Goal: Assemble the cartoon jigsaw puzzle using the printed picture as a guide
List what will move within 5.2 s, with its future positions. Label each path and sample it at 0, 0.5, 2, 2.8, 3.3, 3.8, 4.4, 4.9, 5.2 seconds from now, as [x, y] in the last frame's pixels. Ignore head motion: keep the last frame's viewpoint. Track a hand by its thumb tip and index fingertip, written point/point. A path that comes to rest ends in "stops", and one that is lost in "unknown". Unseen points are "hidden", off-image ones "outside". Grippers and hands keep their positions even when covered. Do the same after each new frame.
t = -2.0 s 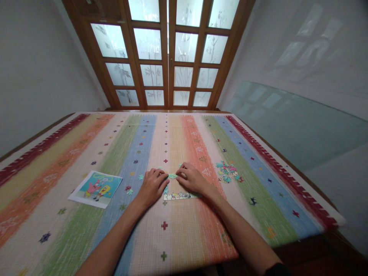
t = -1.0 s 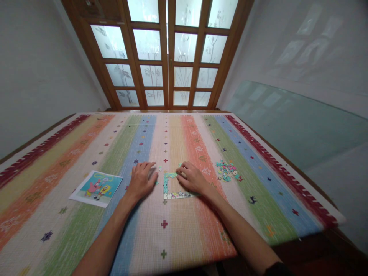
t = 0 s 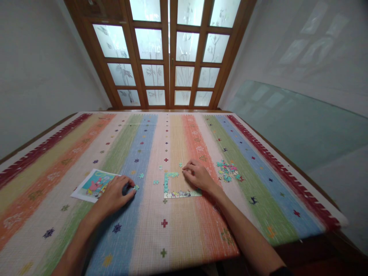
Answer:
light green puzzle piece: [136, 187] [170, 175] [177, 174] [184, 173] [182, 173] stops
left hand: [134, 190]/[132, 190] [168, 176]/[167, 176] [174, 172]/[174, 174] [178, 177]/[183, 176] [177, 181]/[185, 177] [177, 181]/[186, 177] [174, 179]/[183, 172] stops
right hand: [185, 171]/[183, 173] [174, 181]/[172, 177] [188, 175]/[185, 174] [186, 175]/[184, 174] stops

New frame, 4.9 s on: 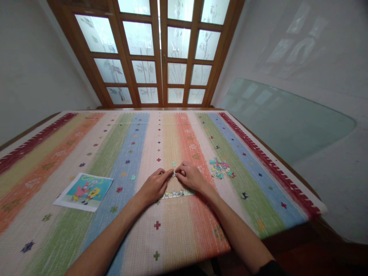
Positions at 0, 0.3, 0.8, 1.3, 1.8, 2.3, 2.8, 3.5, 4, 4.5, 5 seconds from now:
left hand: [167, 179]/[176, 171] [167, 178]/[175, 170] [167, 179]/[173, 170] [164, 176]/[170, 167] [155, 192]/[157, 174] [159, 198]/[160, 173] [156, 198]/[158, 174] [156, 199]/[156, 174] [155, 197]/[156, 174] [155, 197]/[156, 174] [154, 193]/[155, 174]
right hand: [177, 174]/[176, 175] [176, 174]/[175, 175] [173, 175]/[172, 176] [172, 175]/[171, 175] [188, 183]/[184, 171] [191, 192]/[186, 173] [188, 194]/[184, 175] [189, 197]/[184, 175] stops

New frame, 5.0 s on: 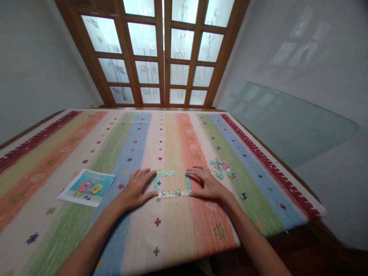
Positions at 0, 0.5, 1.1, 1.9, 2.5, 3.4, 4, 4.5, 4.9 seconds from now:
left hand: [155, 191]/[156, 173] [154, 189]/[156, 173] [154, 188]/[156, 173] [155, 187]/[157, 176] [147, 182]/[149, 171] [144, 183]/[143, 181] [149, 187]/[150, 182] [148, 195]/[150, 181] [151, 175]/[152, 167]
right hand: [190, 196]/[185, 175] [190, 195]/[185, 175] [188, 189]/[186, 175] [188, 187]/[186, 177] [189, 184]/[186, 178] [188, 174]/[185, 174] [178, 168]/[173, 167] stops

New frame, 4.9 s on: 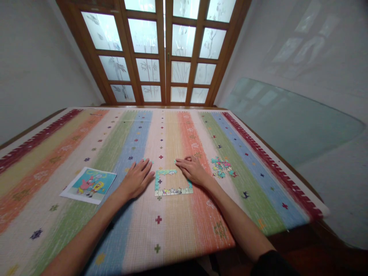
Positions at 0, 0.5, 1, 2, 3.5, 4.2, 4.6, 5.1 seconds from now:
turquoise puzzle piece: hidden hidden [168, 160] [171, 162] [171, 162] [171, 162] [170, 162] [177, 162]
left hand: [152, 173]/[153, 165] [165, 164]/[169, 162] [159, 156]/[164, 156] [162, 162]/[167, 161] [167, 169]/[165, 167] [166, 165]/[167, 161] [163, 164]/[165, 163] [163, 162]/[164, 163]
right hand: [180, 167]/[174, 165] [180, 167]/[173, 165] [178, 164]/[173, 158] [182, 169]/[176, 160] [180, 173]/[176, 170] [178, 171]/[176, 170] [172, 165]/[172, 163] [179, 164]/[178, 163]

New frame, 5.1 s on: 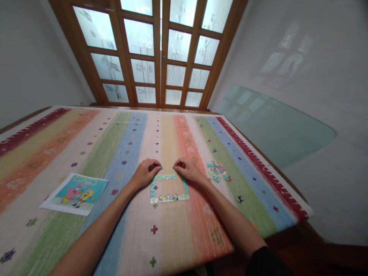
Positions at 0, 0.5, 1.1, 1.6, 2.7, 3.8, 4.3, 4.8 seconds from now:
turquoise puzzle piece: [173, 167] [185, 172] [184, 175] [185, 174] [180, 176] stops
turquoise puzzle piece: [162, 168] [175, 176] [177, 176] [178, 176] hidden hidden hidden hidden
left hand: [159, 168]/[160, 168] [174, 173]/[177, 175] [178, 183]/[181, 184] [178, 186]/[181, 185] [178, 188]/[180, 184] [178, 188]/[182, 181] stops
right hand: [176, 168]/[174, 168] [186, 170]/[182, 170] [185, 173]/[182, 172] [188, 173]/[185, 173] [182, 177]/[180, 176] stops

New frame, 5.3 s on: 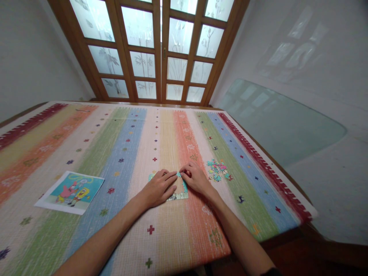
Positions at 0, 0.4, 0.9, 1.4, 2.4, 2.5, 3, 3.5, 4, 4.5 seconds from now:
left hand: [176, 187]/[182, 179] [178, 187]/[183, 179] [178, 188]/[183, 179] [178, 188]/[183, 179] [169, 179]/[174, 172] [167, 177]/[172, 171] [159, 178]/[166, 176] [148, 184]/[157, 180] stops

